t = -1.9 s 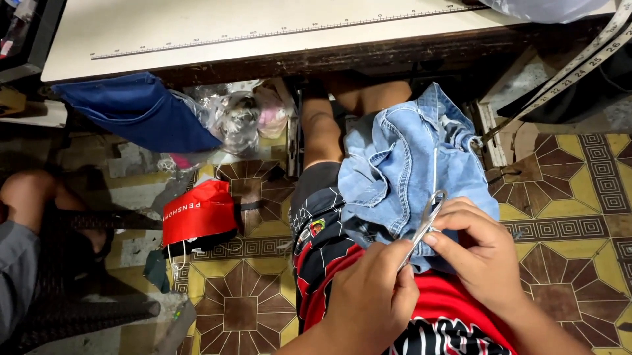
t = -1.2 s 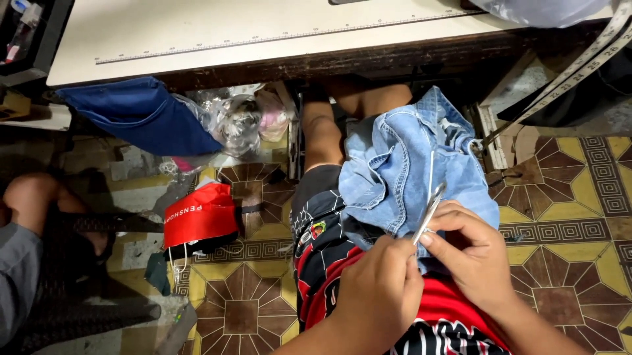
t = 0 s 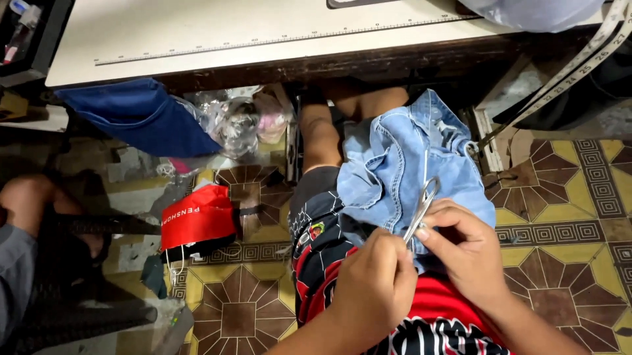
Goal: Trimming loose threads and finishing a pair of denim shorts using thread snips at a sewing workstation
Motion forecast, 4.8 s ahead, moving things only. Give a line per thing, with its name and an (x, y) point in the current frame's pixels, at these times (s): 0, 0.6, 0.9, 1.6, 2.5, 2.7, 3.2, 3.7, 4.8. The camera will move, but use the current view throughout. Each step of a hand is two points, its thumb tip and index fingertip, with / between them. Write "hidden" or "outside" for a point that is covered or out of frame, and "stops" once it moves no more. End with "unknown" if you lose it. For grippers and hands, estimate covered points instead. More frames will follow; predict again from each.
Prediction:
small metal scissors: (415, 222) (397, 201) (407, 206) (411, 212) (402, 203) (397, 204) (407, 206) (409, 209) (380, 239)
left hand: (403, 253)/(399, 258) (410, 231)/(386, 200) (410, 230)/(394, 203) (408, 234)/(396, 221) (401, 226)/(387, 211) (403, 228)/(388, 195) (407, 224)/(396, 195) (408, 231)/(398, 200) (352, 238)/(376, 222)
right hand: (418, 233)/(420, 230) (425, 231)/(427, 225) (425, 232)/(423, 224) (422, 235)/(428, 229) (424, 228)/(421, 224) (428, 224)/(426, 223) (429, 215)/(429, 221) (420, 230)/(422, 225) (434, 239)/(436, 249)

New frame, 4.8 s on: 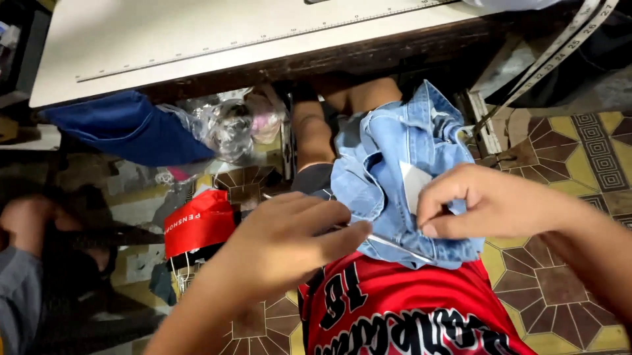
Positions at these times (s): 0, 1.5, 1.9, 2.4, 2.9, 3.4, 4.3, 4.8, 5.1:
small metal scissors: (370, 237) (394, 257) (393, 256) (398, 259) (403, 259) (360, 219) (403, 227) (376, 193) (338, 265)
light blue denim shorts: (407, 176) (400, 180) (399, 181) (399, 182) (395, 181) (395, 180) (402, 179) (399, 179) (404, 181)
left hand: (343, 237)/(364, 220) (372, 248)/(367, 254) (375, 246)/(363, 256) (379, 250)/(370, 260) (377, 250)/(379, 265) (362, 243)/(354, 223) (412, 238)/(398, 221) (406, 224)/(394, 217) (337, 268)/(350, 239)
right hand: (426, 231)/(429, 241) (411, 252)/(426, 259) (413, 251)/(429, 258) (413, 249)/(420, 264) (406, 256)/(414, 265) (417, 250)/(428, 260) (436, 229)/(433, 239) (425, 229)/(417, 229) (400, 209)/(397, 213)

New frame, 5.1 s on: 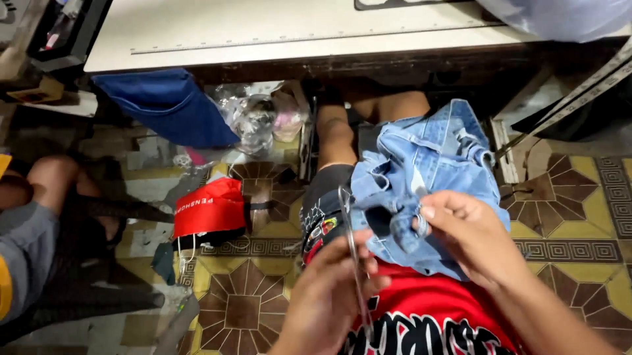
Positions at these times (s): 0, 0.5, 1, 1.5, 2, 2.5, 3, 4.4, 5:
small metal scissors: (355, 258) (373, 255) (386, 225) (391, 214) (393, 203) (398, 196) (368, 203) (383, 191) (390, 200)
left hand: (355, 261)/(370, 236) (381, 271)/(387, 277) (380, 248)/(373, 229) (382, 238)/(378, 226) (382, 233)/(379, 223) (389, 227)/(385, 210) (388, 223)/(370, 209) (393, 216)/(388, 214) (397, 218)/(389, 210)
right hand: (420, 215)/(416, 219) (416, 200)/(415, 202) (417, 202)/(416, 201) (415, 202)/(414, 201) (412, 199)/(411, 200) (413, 195)/(414, 198) (419, 212)/(417, 209) (417, 220)/(413, 226) (423, 214)/(416, 216)

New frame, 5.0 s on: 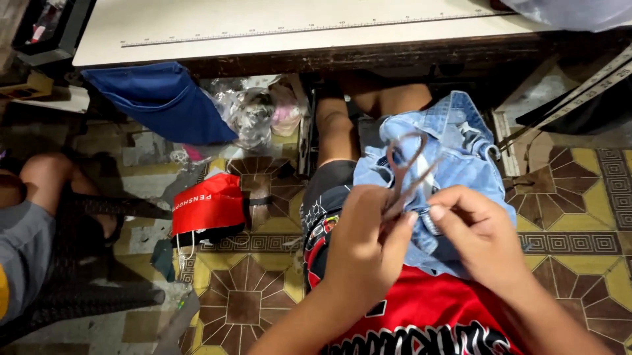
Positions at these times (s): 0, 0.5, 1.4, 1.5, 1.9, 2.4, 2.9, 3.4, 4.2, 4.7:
small metal scissors: (399, 200) (395, 233) (406, 215) (415, 212) (411, 213) (417, 195) (407, 190) (405, 192) (397, 230) (397, 228)
left hand: (406, 219)/(398, 211) (382, 260)/(382, 244) (380, 251)/(389, 232) (389, 245)/(395, 221) (389, 239)/(397, 218) (421, 213)/(412, 205) (419, 212)/(412, 219) (422, 212)/(414, 218) (386, 250)/(388, 242) (388, 250)/(389, 247)
right hand: (431, 213)/(423, 215) (433, 207)/(433, 214) (423, 209)/(429, 216) (430, 206)/(432, 213) (433, 206)/(433, 213) (440, 207)/(439, 210) (442, 215)/(441, 224) (443, 217)/(438, 226) (433, 211)/(434, 210) (432, 214)/(431, 211)

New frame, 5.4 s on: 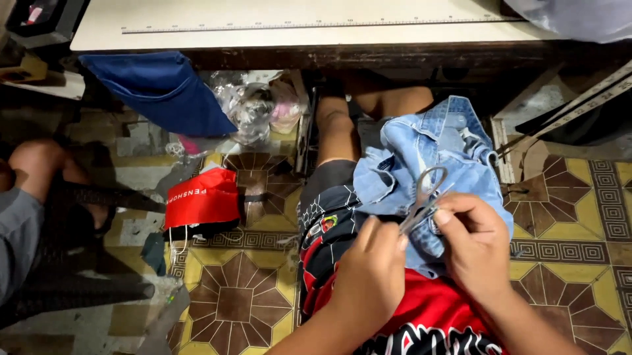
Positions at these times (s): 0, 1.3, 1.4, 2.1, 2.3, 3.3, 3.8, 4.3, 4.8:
small metal scissors: (410, 220) (397, 202) (392, 205) (398, 216) (396, 214) (412, 216) (444, 224) (434, 217) (429, 211)
left hand: (400, 238)/(395, 243) (419, 221)/(412, 214) (414, 222)/(409, 220) (414, 229)/(410, 225) (412, 229)/(408, 226) (411, 226)/(419, 218) (447, 230)/(444, 232) (445, 226)/(430, 228) (443, 225)/(442, 224)
right hand: (438, 210)/(438, 208) (438, 230)/(438, 210) (457, 225)/(457, 218) (470, 239)/(472, 236) (474, 240)/(476, 236) (463, 245)/(467, 236) (465, 235)/(452, 233) (467, 233)/(459, 239) (463, 225)/(477, 229)

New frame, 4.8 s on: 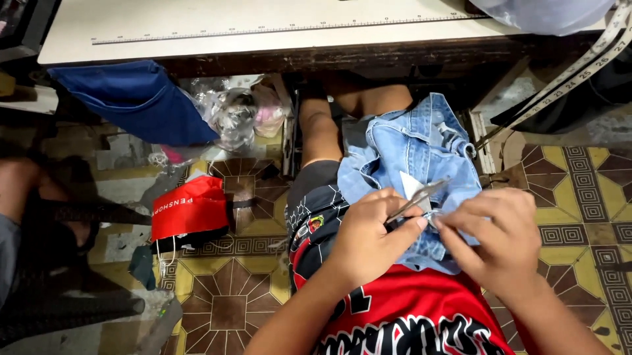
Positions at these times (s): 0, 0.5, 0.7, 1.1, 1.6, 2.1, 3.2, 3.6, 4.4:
small metal scissors: (407, 206) (427, 225) (420, 218) (389, 195) (396, 203) (377, 207) (427, 240) (379, 207) (409, 238)
left hand: (421, 219)/(420, 218) (415, 229)/(420, 227) (427, 226)/(423, 226) (400, 207)/(397, 217) (409, 215)/(407, 221) (397, 206)/(395, 216) (400, 236)/(405, 238) (396, 216)/(396, 225) (411, 240)/(412, 233)
right hand: (439, 217)/(453, 220) (437, 222)/(441, 219) (444, 222)/(447, 235) (538, 215)/(517, 207) (424, 223)/(431, 216) (445, 263)/(442, 269) (416, 229)/(428, 229) (450, 222)/(461, 232) (432, 254)/(433, 241)

